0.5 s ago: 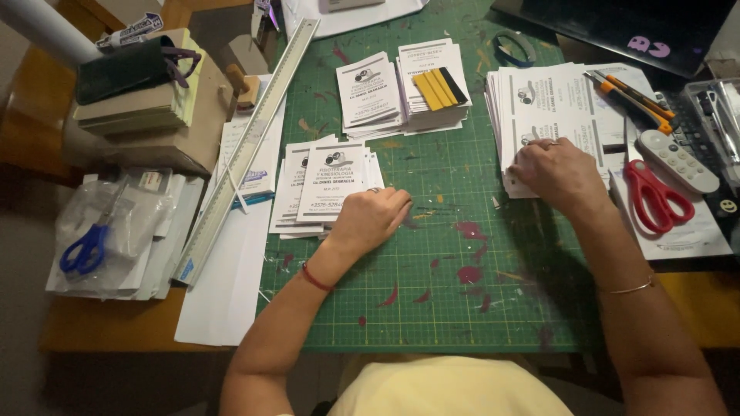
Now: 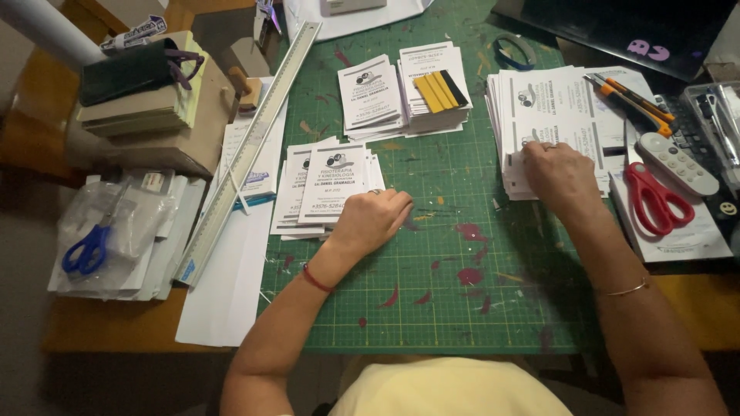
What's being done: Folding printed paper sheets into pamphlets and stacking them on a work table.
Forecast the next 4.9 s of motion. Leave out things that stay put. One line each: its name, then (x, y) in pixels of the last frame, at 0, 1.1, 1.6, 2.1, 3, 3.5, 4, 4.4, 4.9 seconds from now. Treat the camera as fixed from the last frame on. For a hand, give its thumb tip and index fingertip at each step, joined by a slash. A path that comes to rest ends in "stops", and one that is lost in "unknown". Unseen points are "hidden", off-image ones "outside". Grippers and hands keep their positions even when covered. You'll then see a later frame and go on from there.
white printed pamphlet sheet: (554, 125) (454, 189) (434, 202) (437, 196) (438, 194) (438, 191) (443, 191) stops
left hand: (409, 210)/(403, 208) (411, 199)/(415, 210) (434, 210)/(426, 219) (433, 205)/(437, 209) (427, 211)/(432, 218) (418, 192)/(418, 180) (415, 196)/(422, 189) stops
right hand: (533, 165)/(532, 161) (497, 161)/(499, 147) (468, 204)/(446, 183) (469, 194)/(451, 177) (435, 228)/(452, 165) (457, 204)/(453, 177) (461, 200)/(459, 176) stops

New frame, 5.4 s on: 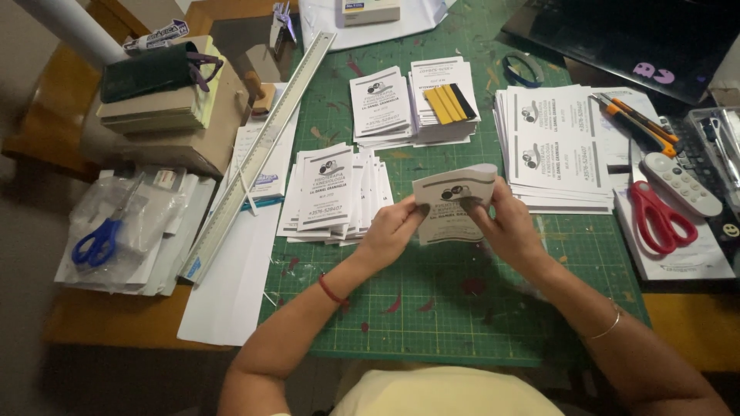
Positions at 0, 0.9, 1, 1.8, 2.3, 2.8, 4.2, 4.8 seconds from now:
white printed pamphlet sheet: (452, 205) (446, 205) (445, 206) (451, 275) (444, 275) (420, 239) (322, 166) (323, 180)
left hand: (426, 209)/(440, 208) (420, 202)/(432, 209) (418, 201)/(431, 203) (435, 242)/(442, 230) (441, 242)/(443, 236) (403, 197)/(406, 195) (298, 158)/(298, 146) (297, 174)/(290, 164)
right hand: (467, 208)/(469, 183) (473, 200)/(464, 197) (474, 196)/(463, 198) (458, 241)/(454, 251) (451, 244)/(446, 254) (470, 224)/(460, 236) (488, 198)/(482, 201) (525, 169)/(523, 164)

